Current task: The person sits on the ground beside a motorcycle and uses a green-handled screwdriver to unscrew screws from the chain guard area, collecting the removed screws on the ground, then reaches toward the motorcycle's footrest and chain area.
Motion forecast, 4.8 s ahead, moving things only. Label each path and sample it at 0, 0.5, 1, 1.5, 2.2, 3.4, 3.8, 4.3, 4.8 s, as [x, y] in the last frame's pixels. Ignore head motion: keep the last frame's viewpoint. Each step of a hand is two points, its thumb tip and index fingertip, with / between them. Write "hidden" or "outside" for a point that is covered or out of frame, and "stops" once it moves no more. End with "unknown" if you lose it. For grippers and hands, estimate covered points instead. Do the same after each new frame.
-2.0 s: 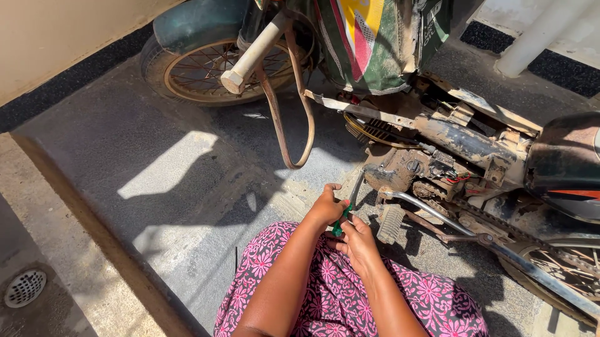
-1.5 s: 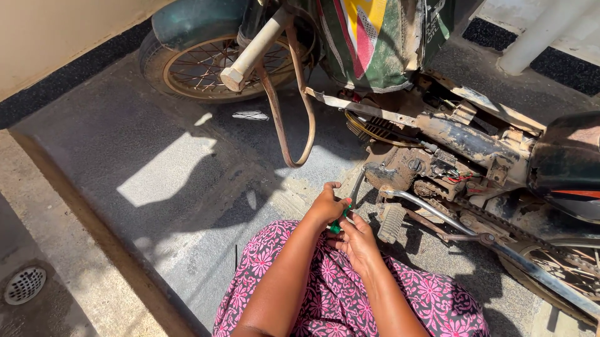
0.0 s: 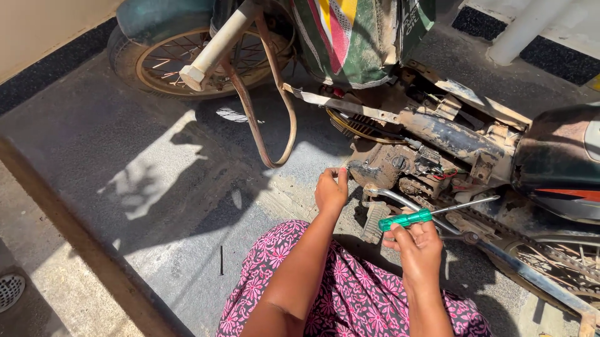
green-handled screwdriver: [435, 213] [444, 215] [441, 211] [441, 210] [437, 213] [412, 205] [415, 204] [451, 211] [516, 249]
long dark screw: hidden hidden hidden [344, 167] [310, 185] [192, 257] [171, 257] stops
left hand: [345, 170]/[338, 173] [343, 166]/[338, 172] [338, 163]/[333, 170] [337, 168]/[335, 174] [298, 195]/[295, 201] [181, 267]/[188, 282] [180, 263]/[191, 276] [194, 260]/[203, 272] [196, 248]/[208, 258]
right hand: [395, 225]/[402, 214] [401, 227]/[408, 215] [398, 224]/[405, 212] [398, 223]/[405, 211] [395, 226]/[403, 216] [377, 220]/[387, 215] [380, 218]/[390, 216] [409, 221]/[418, 213] [456, 246]/[469, 238]

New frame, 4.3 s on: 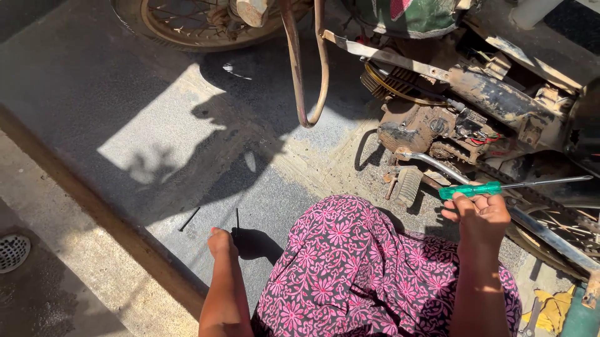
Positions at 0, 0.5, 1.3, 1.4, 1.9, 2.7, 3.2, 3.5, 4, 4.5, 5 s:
green-handled screwdriver: [508, 186] [582, 227] outside outside outside [451, 217] [447, 211] [445, 209] [448, 209] [446, 208] [441, 209]
left hand: [213, 227]/[222, 239] [216, 215]/[226, 225] [227, 188]/[239, 194] [230, 187]/[243, 192] [280, 151]/[293, 151] [437, 204]/[432, 217] [435, 212]/[430, 211] [434, 207]/[430, 210] [435, 206]/[432, 211] [433, 205]/[429, 210] [428, 206]/[425, 211]
right hand: [459, 195]/[468, 187] [514, 221]/[529, 214] [588, 268]/[596, 266] [591, 269]/[599, 267] [551, 263]/[561, 251] [450, 243]/[455, 235] [436, 229]/[436, 222] [435, 230]/[434, 222] [436, 228]/[436, 221] [435, 227]/[434, 219] [428, 224]/[428, 219]

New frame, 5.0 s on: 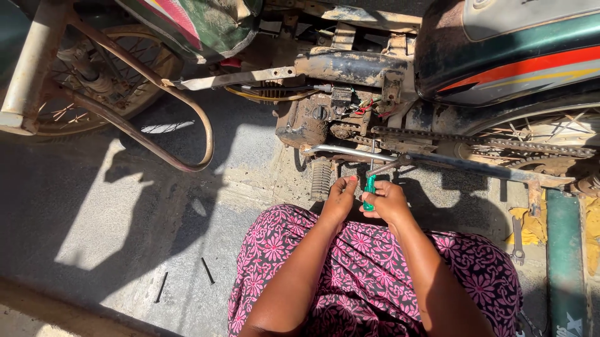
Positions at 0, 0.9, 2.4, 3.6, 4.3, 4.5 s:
left hand: [354, 178]/[358, 182] [363, 208]/[356, 206] [359, 209]/[372, 221] [367, 212]/[371, 219] [367, 211]/[373, 222] [372, 217]/[371, 225]
right hand: [364, 194]/[365, 188] [369, 187]/[372, 178] [366, 200]/[372, 188] [372, 195]/[380, 184] [372, 196]/[379, 184] [368, 197]/[386, 184]

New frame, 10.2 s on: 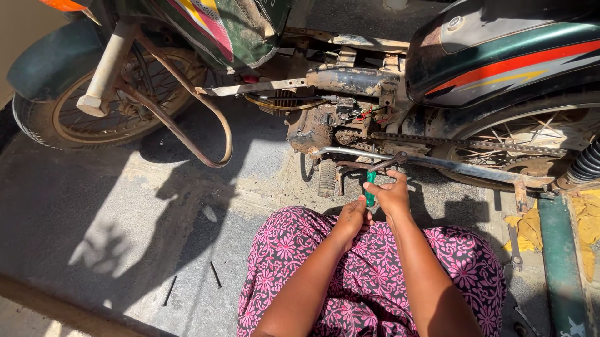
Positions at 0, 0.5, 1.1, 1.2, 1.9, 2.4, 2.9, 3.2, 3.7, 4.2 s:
left hand: [363, 195]/[371, 209] [364, 196]/[371, 210] [372, 204]/[380, 211] [373, 203]/[381, 210] [371, 202]/[379, 208] [372, 202]/[380, 209] [375, 207]/[369, 207] [371, 207]/[364, 207] [359, 200]/[366, 210] [369, 204]/[370, 210]
right hand: [367, 184]/[388, 172] [366, 187]/[383, 174] [380, 185]/[386, 179] [381, 185]/[384, 179] [381, 185]/[384, 179] [378, 185]/[381, 180] [370, 184]/[370, 180] [364, 183]/[370, 178] [363, 187]/[360, 190] [363, 187]/[366, 190]

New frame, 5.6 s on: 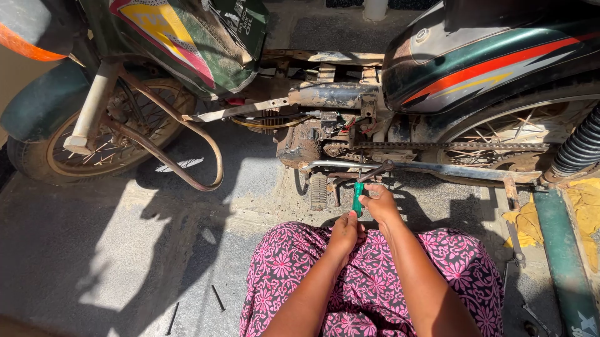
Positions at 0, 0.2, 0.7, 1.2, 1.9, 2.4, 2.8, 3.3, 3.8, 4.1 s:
left hand: [354, 211]/[361, 221] [359, 212]/[356, 219] [357, 211]/[363, 221] [360, 214]/[366, 223] stops

